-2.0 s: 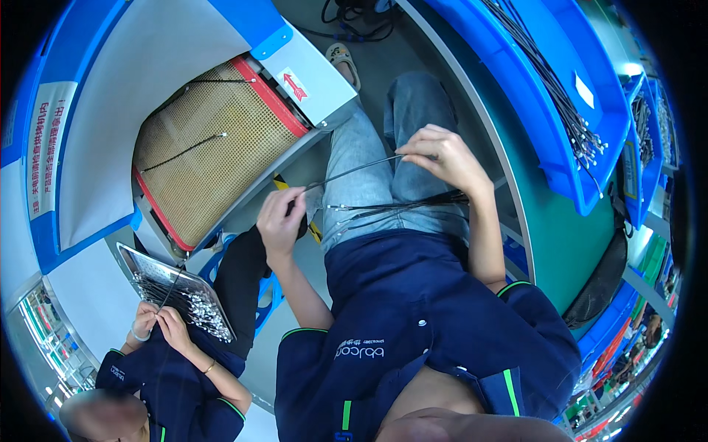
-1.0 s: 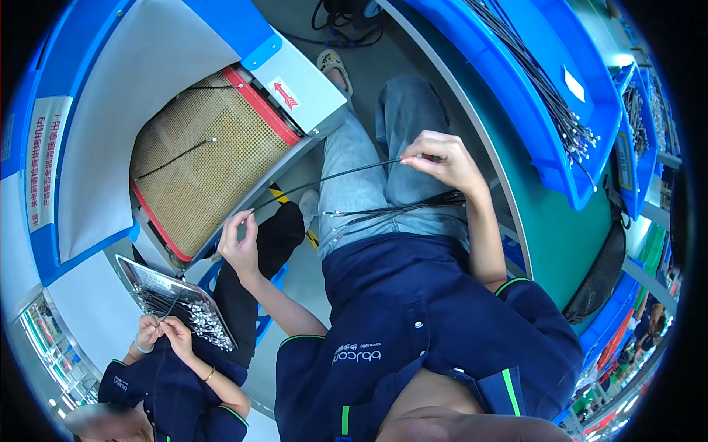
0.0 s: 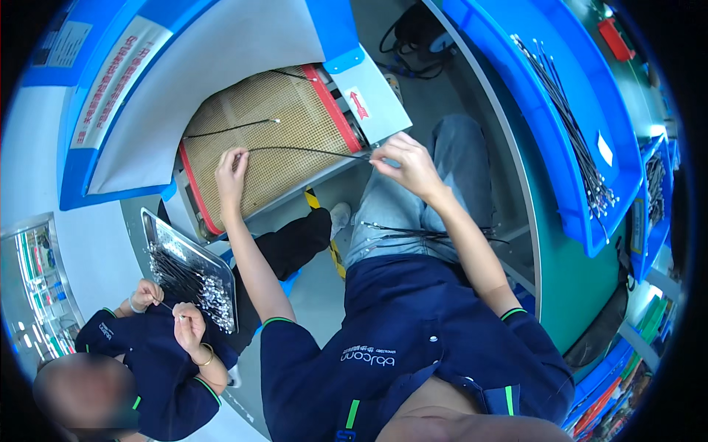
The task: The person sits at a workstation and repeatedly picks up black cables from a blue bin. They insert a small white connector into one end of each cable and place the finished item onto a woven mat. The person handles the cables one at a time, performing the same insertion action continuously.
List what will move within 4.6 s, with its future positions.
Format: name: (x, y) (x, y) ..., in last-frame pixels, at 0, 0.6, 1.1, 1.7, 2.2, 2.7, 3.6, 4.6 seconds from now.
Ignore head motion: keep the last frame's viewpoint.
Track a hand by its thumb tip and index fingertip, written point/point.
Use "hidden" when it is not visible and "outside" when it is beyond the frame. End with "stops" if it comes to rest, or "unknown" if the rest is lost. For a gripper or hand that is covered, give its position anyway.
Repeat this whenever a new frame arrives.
black cable with connector ends: (304, 149) (289, 134) (284, 123) (289, 113) (307, 102) stops
black cable with connector ends: hidden hidden hidden hidden hidden (409, 230) (426, 206) (462, 191)
left hand: (248, 155)/(245, 151) (240, 141)/(236, 138) (233, 109)/(231, 106) (243, 94)/(243, 86) (322, 160)/(325, 151) (386, 217)/(388, 209) (365, 213)/(367, 210) (395, 206)/(396, 205)
right hand: (378, 164)/(379, 159) (354, 149)/(356, 143) (343, 157)/(346, 153) (337, 157)/(341, 149) (412, 210)/(414, 202) (424, 231)/(427, 226) (445, 212)/(442, 204) (412, 207)/(409, 200)

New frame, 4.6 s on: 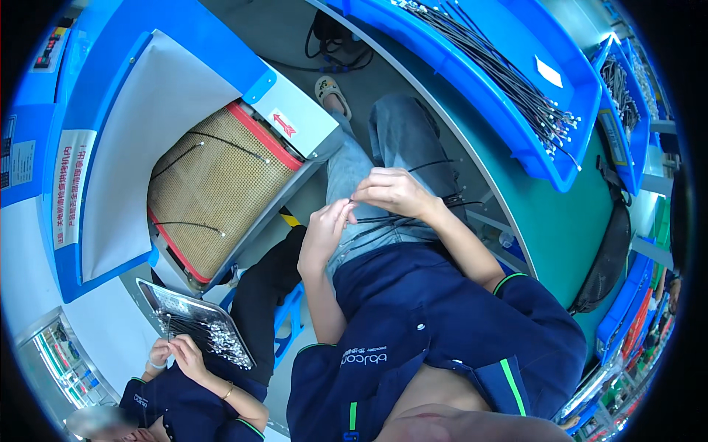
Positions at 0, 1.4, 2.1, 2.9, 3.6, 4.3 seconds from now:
black cable with connector ends: (412, 169) (416, 178) (377, 195) (334, 185) (325, 191) (326, 195)
left hand: (351, 206)/(353, 204) (344, 207)/(342, 199) (330, 210)/(330, 206) (260, 234)/(256, 231) (257, 237)/(255, 236) (258, 242)/(255, 240)
right hand: (365, 202)/(359, 196) (358, 206)/(356, 196) (363, 205)/(360, 196) (399, 171)/(395, 162) (403, 172)/(400, 163) (399, 166)/(402, 159)

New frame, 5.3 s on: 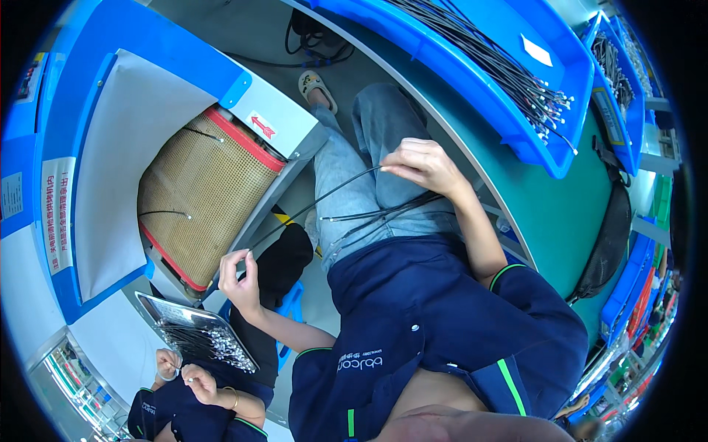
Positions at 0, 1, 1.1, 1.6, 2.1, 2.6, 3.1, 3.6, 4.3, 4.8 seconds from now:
black cable with connector ends: (313, 203) (310, 210) (311, 209) (275, 223) (227, 214) (192, 187) (188, 185) (189, 178) stops
black cable with connector ends: hidden hidden hidden hidden hidden hidden hidden (376, 211) (378, 211) (366, 199)
left hand: (248, 254)/(243, 253) (245, 253)/(242, 251) (246, 251)/(243, 250) (240, 245)/(236, 243) (196, 200)/(192, 196) (177, 181)/(175, 178) (175, 180)/(169, 171) (241, 205)/(237, 194) (329, 223)/(324, 211) (331, 219)/(329, 215)
right hand: (387, 172)/(387, 164) (388, 177)/(390, 172) (390, 178)/(390, 172) (394, 176)/(394, 170) (336, 184)/(334, 178) (282, 173)/(281, 168) (283, 177)/(277, 168) (377, 207)/(378, 200) (387, 208)/(386, 205) (371, 203)/(369, 196)

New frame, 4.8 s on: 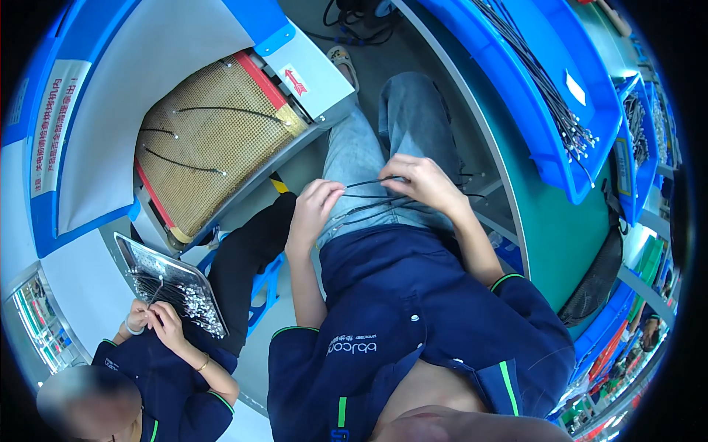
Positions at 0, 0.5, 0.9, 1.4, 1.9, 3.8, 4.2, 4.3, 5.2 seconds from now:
black cable with connector ends: (382, 180) (411, 165) (411, 164) (410, 164) (398, 166) (331, 165) (330, 167) (330, 168) (320, 171)
left hand: (341, 193)/(339, 188) (350, 186)/(346, 178) (351, 186)/(349, 177) (349, 185)/(346, 179) (345, 187)/(344, 180) (255, 205)/(252, 201) (254, 209)/(252, 206) (254, 210)/(251, 206) (245, 204)/(241, 200)
right hand: (387, 185)/(386, 177) (367, 185)/(363, 176) (366, 187)/(364, 178) (364, 185)/(361, 176) (367, 179)/(370, 172) (414, 145)/(415, 139) (411, 146)/(412, 140) (411, 147)/(410, 141) (402, 159)/(404, 154)

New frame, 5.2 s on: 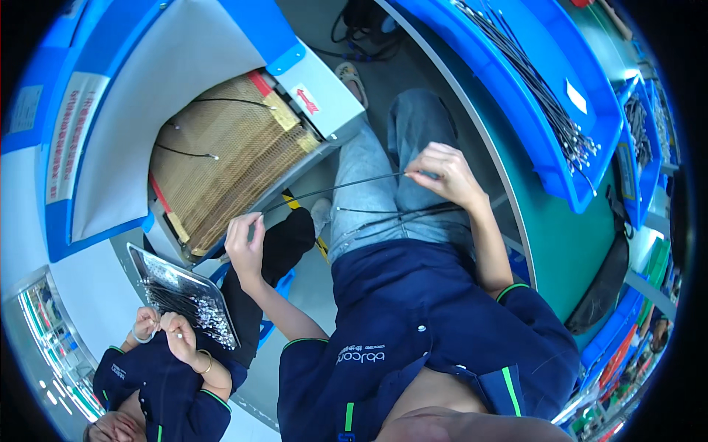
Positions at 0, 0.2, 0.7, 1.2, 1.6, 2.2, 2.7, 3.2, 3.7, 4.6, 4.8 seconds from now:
black cable with connector ends: (332, 188) (302, 167) (240, 137) (237, 133) (251, 117) stops
black cable with connector ends: hidden hidden hidden hidden hidden (401, 214) (408, 197) (407, 189) stops
left hand: (259, 219)/(255, 215) (236, 193)/(233, 190) (199, 138)/(197, 135) (199, 129)/(194, 122) (303, 170)/(302, 159) (360, 211)/(361, 203) (364, 213)/(361, 207) (367, 210)/(365, 200) (361, 207)/(357, 195) (359, 204)/(358, 199) (361, 201)/(361, 196)
right hand: (411, 176)/(412, 171) (389, 164)/(390, 159) (314, 151)/(315, 145) (311, 159)/(311, 144) (396, 201)/(398, 192) (413, 213)/(414, 208) (414, 202)/(412, 197) (399, 198)/(394, 191) stops

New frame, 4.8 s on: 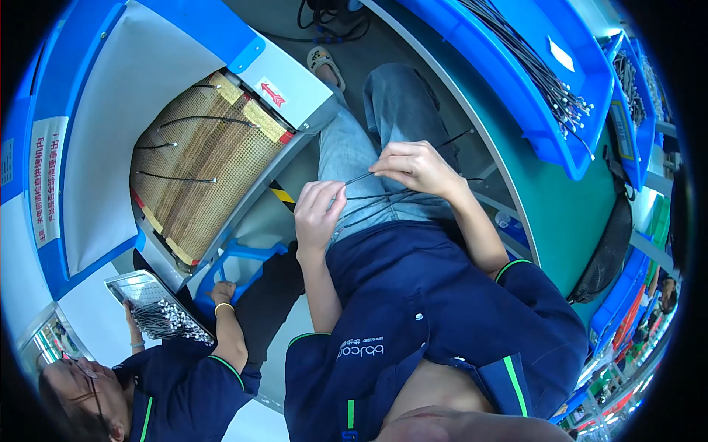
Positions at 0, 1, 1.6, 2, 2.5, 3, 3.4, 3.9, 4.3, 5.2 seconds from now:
black cable with connector ends: (385, 167) (329, 174) (326, 174) (328, 174) (328, 178) (329, 178) (329, 178) (327, 180) (326, 182) (320, 183)
left hand: (342, 189)/(340, 184) (264, 218)/(260, 215) (262, 222)/(258, 219) (260, 223)/(256, 220) (259, 225)/(256, 223) (261, 226)/(258, 224) (261, 228)/(256, 225) (260, 228)/(255, 225) (259, 229)/(255, 226) (251, 230)/(247, 227)
right hand: (382, 175)/(375, 169) (404, 147)/(401, 140) (410, 149)/(403, 138) (411, 153)/(405, 144) (405, 153)/(403, 144) (406, 150)/(407, 142) (405, 150)/(406, 141) (404, 152)/(404, 143) (410, 152)/(400, 142) (397, 159)/(398, 152)

